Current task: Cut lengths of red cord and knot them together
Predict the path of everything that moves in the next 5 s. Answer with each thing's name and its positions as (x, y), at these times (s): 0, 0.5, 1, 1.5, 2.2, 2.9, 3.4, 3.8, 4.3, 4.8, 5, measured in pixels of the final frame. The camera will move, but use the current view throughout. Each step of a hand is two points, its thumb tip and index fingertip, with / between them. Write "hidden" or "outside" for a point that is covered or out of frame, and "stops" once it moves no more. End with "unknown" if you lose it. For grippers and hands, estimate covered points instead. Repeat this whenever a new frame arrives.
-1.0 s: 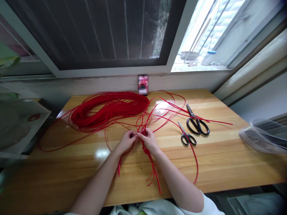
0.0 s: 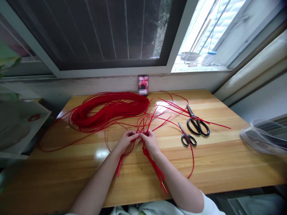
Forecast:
left hand: (140, 134)/(137, 136) (139, 133)/(137, 135) (140, 133)/(138, 133) (137, 131)/(135, 130) (140, 130)/(138, 133) stops
right hand: (139, 133)/(143, 134) (140, 133)/(141, 131) (140, 135)/(141, 133) (147, 130)/(149, 130) (142, 130)/(145, 134) (143, 129)/(146, 133) (143, 129)/(146, 133) (143, 129)/(146, 132) (144, 129)/(147, 132) (143, 129)/(146, 132) (142, 129)/(145, 132)

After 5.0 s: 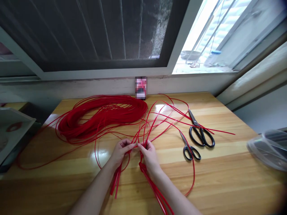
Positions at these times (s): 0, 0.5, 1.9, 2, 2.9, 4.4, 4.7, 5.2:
knotted bunch of red cords: (141, 145) (140, 145) (141, 144) (141, 144) (138, 148) (138, 152) (139, 156) (138, 160)
left hand: (135, 145)/(131, 146) (137, 144)/(134, 147) (130, 140)/(128, 142) (130, 139)/(128, 142) (136, 145)/(133, 148) (139, 148)/(135, 149) (140, 151)/(136, 151) (139, 152)/(138, 152)
right hand: (138, 143)/(141, 145) (136, 145)/(139, 146) (139, 143)/(142, 145) (139, 144)/(142, 144) (136, 145)/(139, 148) (140, 150)/(144, 144) (137, 144)/(138, 143) (149, 102)/(152, 108)

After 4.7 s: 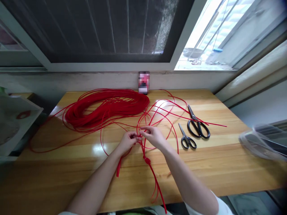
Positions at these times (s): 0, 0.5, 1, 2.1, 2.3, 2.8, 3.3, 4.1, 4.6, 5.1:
knotted bunch of red cords: (143, 143) (142, 146) (141, 147) (144, 149) (146, 147) (142, 145) (141, 144) stops
left hand: (143, 139)/(140, 139) (142, 141)/(141, 141) (143, 142)/(141, 144) (142, 139)/(138, 140) (142, 137)/(138, 139) (141, 135)/(136, 137) (143, 143)/(140, 141) (141, 139)/(140, 140) (142, 139)/(141, 140) (139, 144)/(141, 140)
right hand: (141, 132)/(141, 132) (154, 94)/(156, 99) (178, 12)/(169, 21) (153, 133)/(158, 136) (168, 134)/(171, 139) (142, 154)/(142, 155) (140, 150)/(140, 149) (139, 136)/(137, 137) (138, 136)/(141, 136) (137, 134)/(140, 137)

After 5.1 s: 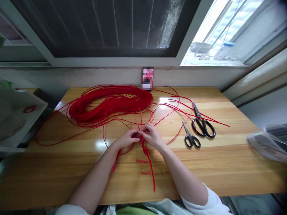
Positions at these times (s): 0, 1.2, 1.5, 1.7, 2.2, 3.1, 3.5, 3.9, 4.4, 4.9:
left hand: (141, 141)/(143, 136) (142, 141)/(143, 137) (142, 139)/(143, 136) (142, 139)/(143, 136) (143, 138)/(144, 136) (143, 141)/(143, 137) (143, 140)/(145, 135) (143, 141)/(143, 135) (145, 141)/(144, 134) (146, 139)/(143, 130)

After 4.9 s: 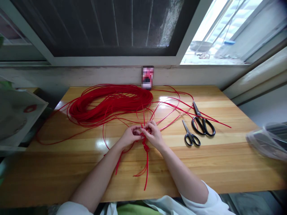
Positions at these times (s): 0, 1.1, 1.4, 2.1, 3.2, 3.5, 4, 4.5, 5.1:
left hand: (146, 138)/(144, 129) (147, 139)/(145, 131) (146, 140)/(144, 131) (146, 141)/(144, 133) (145, 135)/(141, 126) (146, 136)/(141, 127) (146, 136)/(141, 127) (144, 134)/(140, 123) (144, 133)/(139, 124)
right hand: (142, 128)/(144, 130) (143, 123)/(148, 125) (147, 112)/(151, 116) unknown

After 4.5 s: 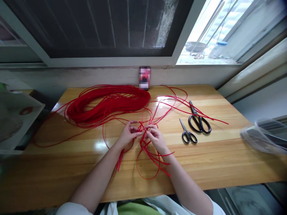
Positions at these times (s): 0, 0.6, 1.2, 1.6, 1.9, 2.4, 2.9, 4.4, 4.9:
left hand: (143, 133)/(138, 123) (142, 132)/(137, 123) (141, 132)/(137, 125) (142, 134)/(140, 131) (140, 128)/(140, 132) (139, 126)/(140, 132) (136, 123)/(138, 130) (144, 132)/(143, 136) (144, 134)/(144, 137)
right hand: (147, 131)/(147, 138) (148, 130)/(147, 133) (149, 132)/(149, 137) (142, 131)/(144, 137) (140, 132)/(142, 137) (140, 137)/(144, 142) (144, 136)/(150, 150) (110, 110)/(114, 113) (99, 84)/(101, 88)

